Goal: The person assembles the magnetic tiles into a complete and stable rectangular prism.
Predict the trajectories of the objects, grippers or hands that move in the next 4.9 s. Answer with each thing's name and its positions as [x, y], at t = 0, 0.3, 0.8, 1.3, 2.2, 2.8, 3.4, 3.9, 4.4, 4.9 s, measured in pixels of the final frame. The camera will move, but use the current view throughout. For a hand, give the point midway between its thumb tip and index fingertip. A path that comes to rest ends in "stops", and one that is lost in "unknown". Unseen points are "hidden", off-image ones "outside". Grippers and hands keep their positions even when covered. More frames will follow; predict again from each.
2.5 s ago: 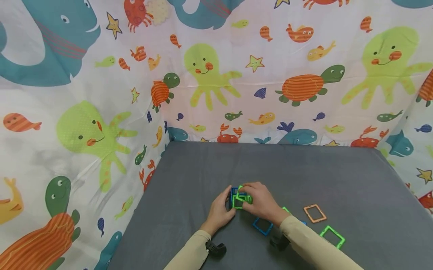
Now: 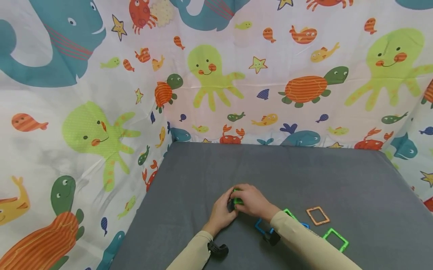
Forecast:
right hand: [234, 200] [234, 200] [234, 199] [234, 198] [242, 195] [248, 194] [248, 194] [248, 194] [253, 196] [288, 205]

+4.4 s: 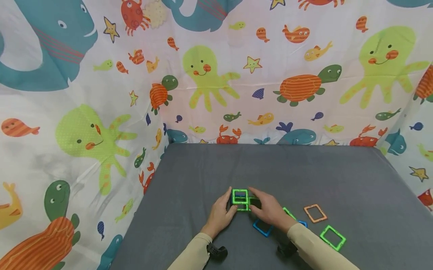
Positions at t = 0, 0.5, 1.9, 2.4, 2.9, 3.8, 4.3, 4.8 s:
green square magnetic tile: [288, 214] [283, 217] [287, 216] [282, 218] [281, 216] [283, 215] [282, 214] [280, 211]
right hand: [251, 195] [286, 203] [293, 216] [285, 221] [281, 219] [282, 214] [281, 215] [277, 207]

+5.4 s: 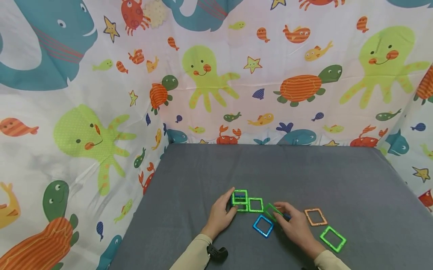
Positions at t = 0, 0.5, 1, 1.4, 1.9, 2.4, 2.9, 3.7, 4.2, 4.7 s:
green square magnetic tile: [273, 212] [275, 211] [279, 208] [278, 209] [277, 210] [274, 212] [272, 211] [270, 211] [270, 208] [266, 203]
right hand: [274, 208] [275, 206] [281, 199] [280, 201] [275, 205] [272, 207] [268, 205] [266, 205] [267, 202] [266, 196]

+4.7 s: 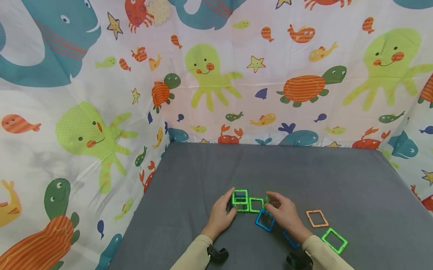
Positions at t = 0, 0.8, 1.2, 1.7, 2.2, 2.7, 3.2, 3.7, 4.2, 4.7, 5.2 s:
green square magnetic tile: [268, 203] [269, 204] [271, 205] [273, 207] [271, 212] [270, 207] [263, 205] [267, 203] [271, 197] [260, 195] [257, 197]
light blue square magnetic tile: [266, 220] [270, 222] [272, 223] stops
right hand: [267, 197] [272, 199] [272, 201] [274, 209] [278, 211] [273, 206] [261, 207] [264, 203] [270, 196] [261, 195] [258, 198]

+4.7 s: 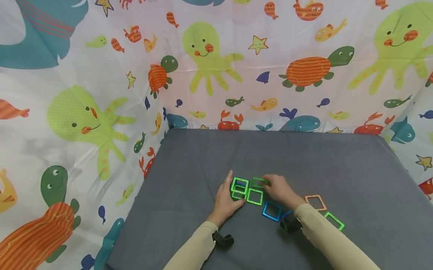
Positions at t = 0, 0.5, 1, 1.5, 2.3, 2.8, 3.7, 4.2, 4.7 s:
light blue square magnetic tile: [272, 211] [272, 211] [272, 211] [272, 211] [272, 211] [272, 211] [260, 188] stops
right hand: [261, 183] [258, 186] [258, 185] [262, 180] [270, 209] [270, 210] [258, 188] [255, 185] [254, 186]

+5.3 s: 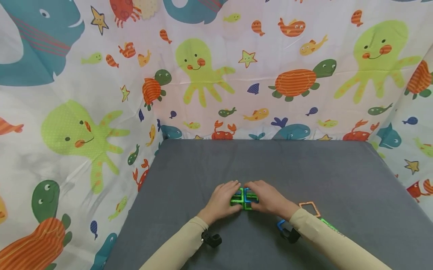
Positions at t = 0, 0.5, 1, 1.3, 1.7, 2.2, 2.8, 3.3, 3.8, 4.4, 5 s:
orange square magnetic tile: [309, 210] [309, 210] [309, 210] [309, 210] [309, 210] [308, 209] [308, 209] [307, 208] [304, 204] [275, 195] [262, 199]
left hand: [243, 193] [243, 194] [243, 193] [243, 193] [246, 194] [252, 195] stops
right hand: [248, 194] [248, 195] [248, 196] [251, 193] [282, 191] [302, 202] [302, 208] [304, 208] [301, 200] [276, 192] [264, 193]

